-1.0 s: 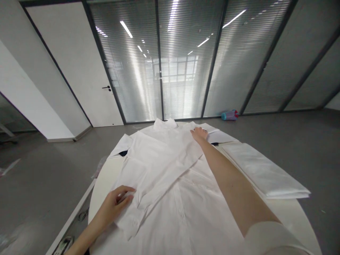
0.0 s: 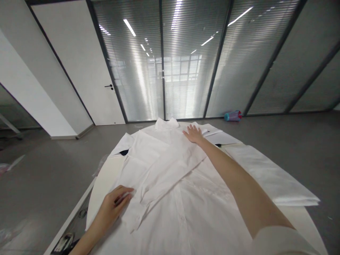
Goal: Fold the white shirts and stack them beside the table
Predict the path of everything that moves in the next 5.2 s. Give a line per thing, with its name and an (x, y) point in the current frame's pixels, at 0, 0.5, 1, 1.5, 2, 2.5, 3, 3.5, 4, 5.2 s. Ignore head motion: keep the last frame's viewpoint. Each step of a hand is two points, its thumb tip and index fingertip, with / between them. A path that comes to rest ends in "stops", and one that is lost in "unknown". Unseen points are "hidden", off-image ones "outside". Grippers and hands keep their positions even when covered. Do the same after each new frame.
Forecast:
white long-sleeved shirt: (174, 177) (174, 179) (175, 183) (174, 176) (174, 175) (175, 175) (175, 177) (174, 176) (173, 176) (180, 185)
left hand: (132, 194)/(134, 193) (167, 174)/(168, 167) (186, 182)/(189, 166) (168, 127)/(164, 123) (164, 126)/(162, 124) (162, 131)/(163, 130) (160, 133)/(164, 132) (165, 133)/(167, 130) (166, 137)/(169, 132) outside
right hand: (183, 131)/(188, 127) (185, 144)/(188, 137) unknown

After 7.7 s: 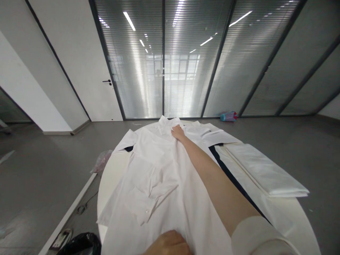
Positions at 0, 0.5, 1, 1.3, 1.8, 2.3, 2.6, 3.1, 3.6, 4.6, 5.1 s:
white long-sleeved shirt: (167, 177) (172, 181) (179, 183) (181, 185) (186, 180) (185, 179) (185, 179) (174, 186) (171, 187) (175, 181) (181, 181)
left hand: outside (184, 199)/(186, 203) (176, 132)/(182, 137) (187, 136)/(188, 137) (191, 133)/(189, 128) (190, 134)/(187, 129) (193, 146)/(195, 146) (210, 212)/(211, 183) (143, 145)/(143, 143) (148, 132)/(146, 132) (167, 129)/(165, 129)
right hand: (172, 131)/(173, 130) (177, 173)/(172, 171) (186, 237)/(190, 238) (190, 233)/(192, 233) (192, 235)/(187, 230) (187, 234)/(187, 231) (193, 216)/(194, 218) (205, 180)/(207, 189) (190, 204)/(188, 208) outside outside

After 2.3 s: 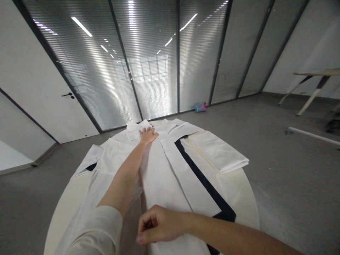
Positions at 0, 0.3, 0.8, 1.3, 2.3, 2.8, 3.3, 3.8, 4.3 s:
white long-sleeved shirt: (150, 183) (147, 183) (133, 195) (136, 196) (138, 189) (145, 187) (149, 185) (150, 184) (151, 180)
left hand: (157, 134)/(155, 129) (158, 146)/(160, 145) (172, 208)/(173, 178) (104, 159)/(105, 157) (112, 142)/(110, 143) (133, 135)/(132, 135) (138, 139)/(136, 137) (138, 136)/(135, 135) (136, 135)/(135, 131)
right hand: (133, 248)/(142, 242) (147, 222)/(150, 224) (158, 180)/(163, 188) (148, 210)/(148, 214) outside outside outside outside outside

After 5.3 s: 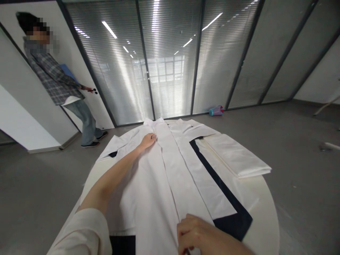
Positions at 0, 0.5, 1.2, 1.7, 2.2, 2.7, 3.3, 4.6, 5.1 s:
white long-sleeved shirt: (167, 176) (166, 176) (164, 178) (158, 177) (158, 175) (165, 172) (165, 172) (161, 177) (163, 181)
left hand: (155, 137)/(156, 137) (165, 148)/(164, 148) (166, 158)/(167, 154) (172, 252)/(186, 223) (159, 182)/(164, 185) (144, 132)/(148, 134) (159, 137)/(160, 134) (163, 250)/(174, 211) (163, 170)/(167, 167)
right hand: outside outside outside (157, 249)/(180, 245) (167, 200)/(162, 202) (161, 211)/(156, 207) (161, 220)/(156, 212) (169, 212)/(168, 215) (168, 212)/(168, 217)

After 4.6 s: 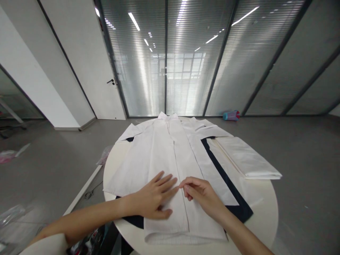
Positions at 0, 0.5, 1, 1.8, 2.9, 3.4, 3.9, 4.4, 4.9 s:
white long-sleeved shirt: (175, 161) (175, 166) (176, 163) (177, 160) (176, 165) (175, 164) (174, 153) stops
left hand: (171, 217)/(183, 190) (176, 158)/(179, 157) (169, 134)/(169, 135) (182, 145)/(185, 144) (142, 218)/(164, 211) (145, 201)/(162, 198) unknown
right hand: (183, 185)/(180, 190) (180, 189)/(179, 193) (178, 195)/(174, 197) (201, 172)/(199, 175) (221, 207)/(206, 204) (206, 189)/(197, 187) (196, 164)/(200, 170) (198, 165)/(199, 160) (196, 156)/(198, 153)

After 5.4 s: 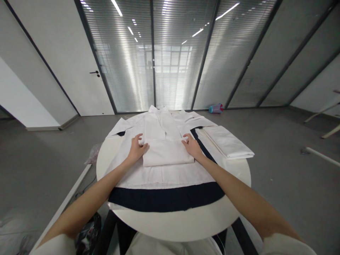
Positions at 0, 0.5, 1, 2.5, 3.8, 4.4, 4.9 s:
left hand: (148, 144)/(144, 135) (161, 155)/(164, 151) (166, 157)/(164, 145) (164, 117)/(163, 115) unknown
right hand: (183, 141)/(183, 137) (179, 139)/(179, 136) (172, 153)/(172, 143) unknown

